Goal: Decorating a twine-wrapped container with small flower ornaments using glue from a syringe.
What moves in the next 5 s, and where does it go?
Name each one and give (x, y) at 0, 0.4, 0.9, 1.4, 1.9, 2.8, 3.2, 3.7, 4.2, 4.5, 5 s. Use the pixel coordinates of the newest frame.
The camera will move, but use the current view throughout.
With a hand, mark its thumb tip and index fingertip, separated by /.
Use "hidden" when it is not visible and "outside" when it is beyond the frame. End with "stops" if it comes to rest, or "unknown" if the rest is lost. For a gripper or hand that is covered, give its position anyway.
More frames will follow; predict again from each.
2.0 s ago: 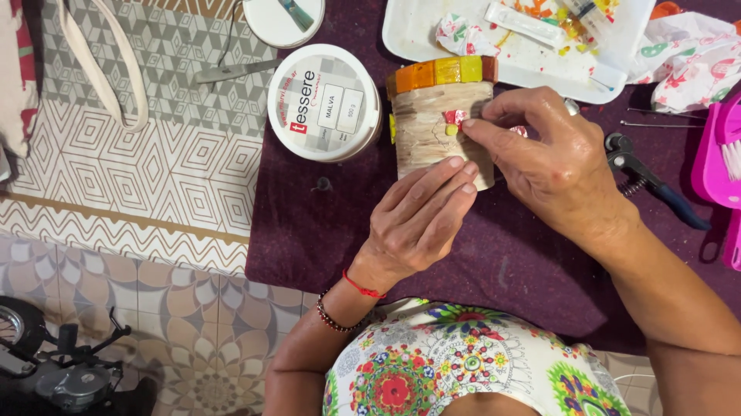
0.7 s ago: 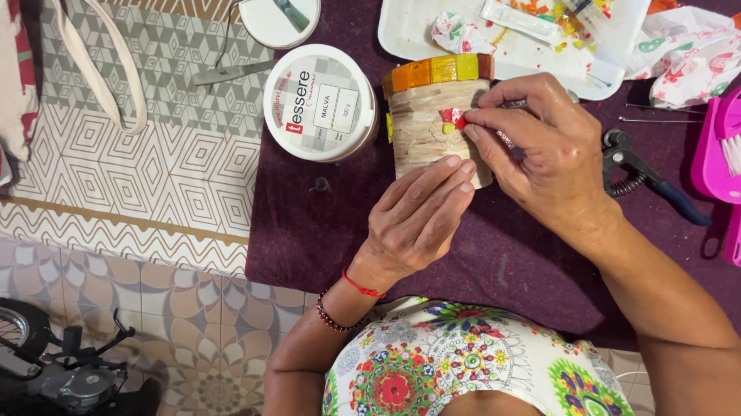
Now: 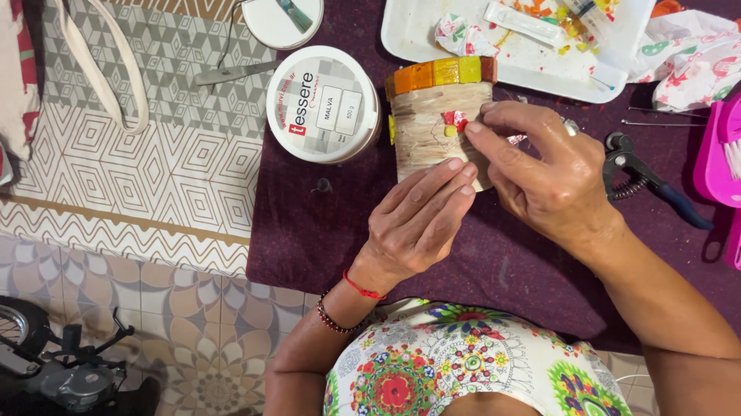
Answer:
small red petal tile: hidden hidden hidden hidden hidden hidden hidden (554, 182) (546, 181) (552, 180) (464, 138)
left hand: (462, 204)/(471, 194) (461, 204)/(471, 194) (463, 203)/(471, 194) (462, 204)/(471, 195) (463, 203)/(473, 195) (464, 204)/(474, 194) (461, 205)/(471, 194) (465, 202)/(469, 190) (460, 196)/(469, 176) (455, 203)/(456, 196) (453, 202)/(455, 195)
right hand: (496, 143)/(470, 128) (489, 139)/(468, 129) (500, 128)/(461, 99) (499, 120)/(471, 85) (498, 107)/(442, 106) (520, 102)/(470, 90) (492, 121)/(458, 111) (581, 134)/(583, 132) (547, 186)/(552, 175) (558, 182)/(557, 175) (476, 138)/(476, 130)

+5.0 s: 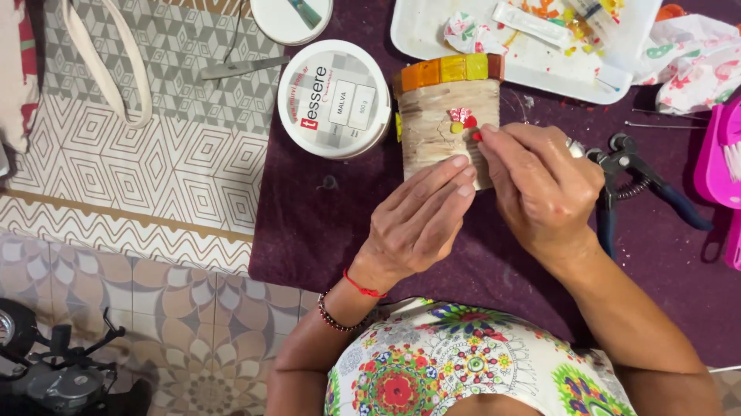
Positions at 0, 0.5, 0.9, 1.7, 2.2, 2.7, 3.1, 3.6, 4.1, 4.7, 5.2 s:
left hand: (465, 200)/(468, 193) (464, 203)/(472, 191) (463, 208)/(467, 198) (466, 211)/(465, 199) (467, 199)/(458, 191) (473, 196)/(463, 188) (477, 189)/(461, 195) (471, 196)/(446, 210) (468, 193)/(447, 210) (465, 193)/(446, 210) (463, 196)/(451, 205)
right hand: (486, 137)/(487, 129) (477, 140)/(482, 130) (485, 163)/(468, 144) (492, 158)/(495, 141) (491, 148)/(484, 132) (491, 148)/(481, 133) (491, 147)/(481, 135) (490, 159)/(479, 136) (477, 167)/(470, 133) (475, 171)/(467, 137) (488, 165)/(480, 119)

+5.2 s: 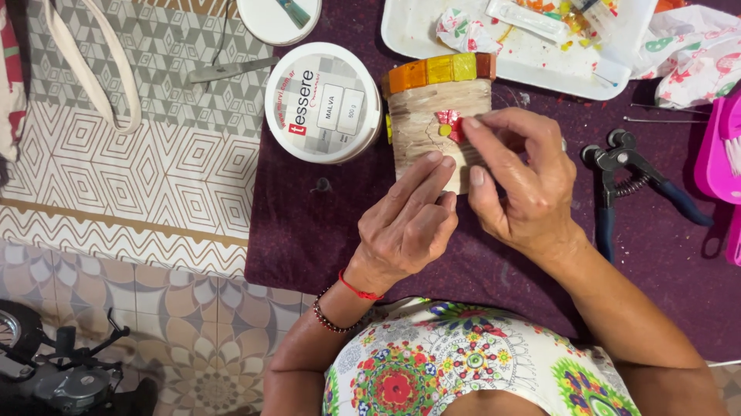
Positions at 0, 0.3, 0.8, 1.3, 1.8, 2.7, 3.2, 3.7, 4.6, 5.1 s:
small red petal tile: hidden hidden hidden hidden (538, 160) (519, 174) (473, 145) (469, 146) (469, 141) (468, 139)
left hand: (454, 201)/(442, 210) (455, 200)/(439, 217) (442, 216)/(437, 220) (465, 214)/(456, 222) (459, 200)/(446, 223) (458, 213)/(460, 205) (455, 211)/(454, 208) stops
right hand: (479, 169)/(470, 121) (477, 170)/(471, 120) (448, 191)/(503, 114) (471, 187)/(518, 97) (578, 158)/(580, 158) (522, 176)/(523, 167) (490, 157)/(472, 144) (486, 172)/(480, 157) (483, 181)/(467, 148) (480, 189)/(469, 145)

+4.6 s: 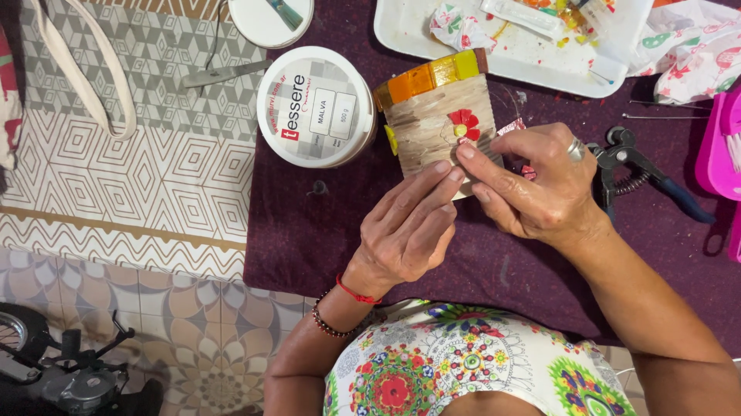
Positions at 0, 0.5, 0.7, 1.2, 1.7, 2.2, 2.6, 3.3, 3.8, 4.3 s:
left hand: (452, 216)/(450, 213) (452, 215)/(449, 213) (453, 216)/(448, 213) (466, 209)/(456, 207) (468, 202)/(451, 214) (458, 167)/(457, 149) (467, 159)/(465, 144) (471, 159)/(476, 150) (450, 185)/(453, 187) (417, 170)/(413, 172)
right hand: (479, 184)/(463, 151) (476, 192)/(465, 148) (483, 194)/(472, 144) (496, 162)/(528, 152) (495, 164)/(519, 154) (494, 156)/(504, 149) (523, 178)/(536, 172) (513, 183)/(524, 165) (567, 155)/(563, 144) (532, 162)/(536, 154)

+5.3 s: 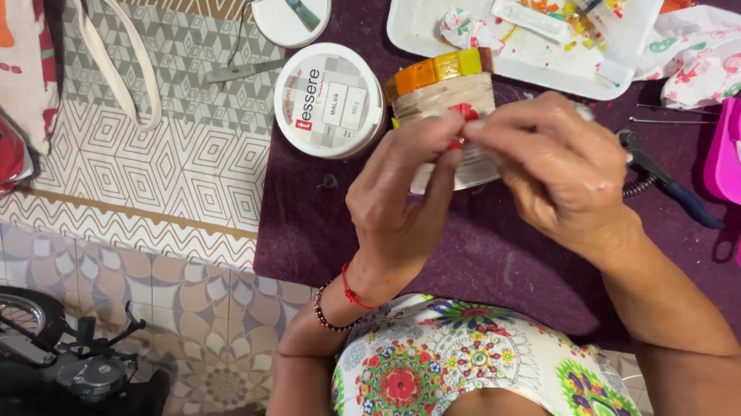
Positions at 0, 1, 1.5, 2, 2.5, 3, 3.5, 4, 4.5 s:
small red petal tile: (456, 143) (452, 123) (449, 125) stops
left hand: (453, 150)/(451, 131) (438, 137)/(457, 118) (432, 126)/(449, 106) (431, 126)/(445, 87) (434, 124)/(443, 83) (444, 126)/(430, 95) (445, 126)/(430, 99) (424, 166)/(428, 130) (489, 231)/(508, 199)
right hand: (493, 148)/(473, 129) (474, 189)/(515, 138) (468, 190)/(510, 135) (468, 192)/(507, 140) (473, 190)/(509, 135) (469, 188)/(509, 147) (472, 188)/(504, 151) (543, 178)/(559, 147) (518, 181)/(533, 165)

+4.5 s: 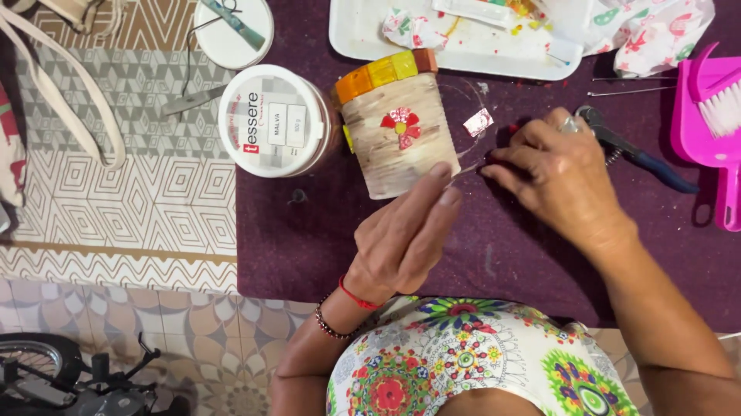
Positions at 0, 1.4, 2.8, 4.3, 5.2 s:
small red petal tile: (489, 162) (375, 151) (656, 85) (366, 151) (376, 141)
crumpled white paper with red and green print: (648, 32) (648, 32) (649, 33) (620, 52) (620, 52)
left hand: (440, 231)/(453, 198) (360, 169)/(365, 151) (633, 109)/(648, 78) (355, 163)/(357, 153) (375, 145)/(342, 120)
right hand: (483, 171)/(496, 152) (450, 138)/(454, 119) (647, 49)/(707, 11) (502, 130)/(509, 113) (400, 208)/(454, 100)

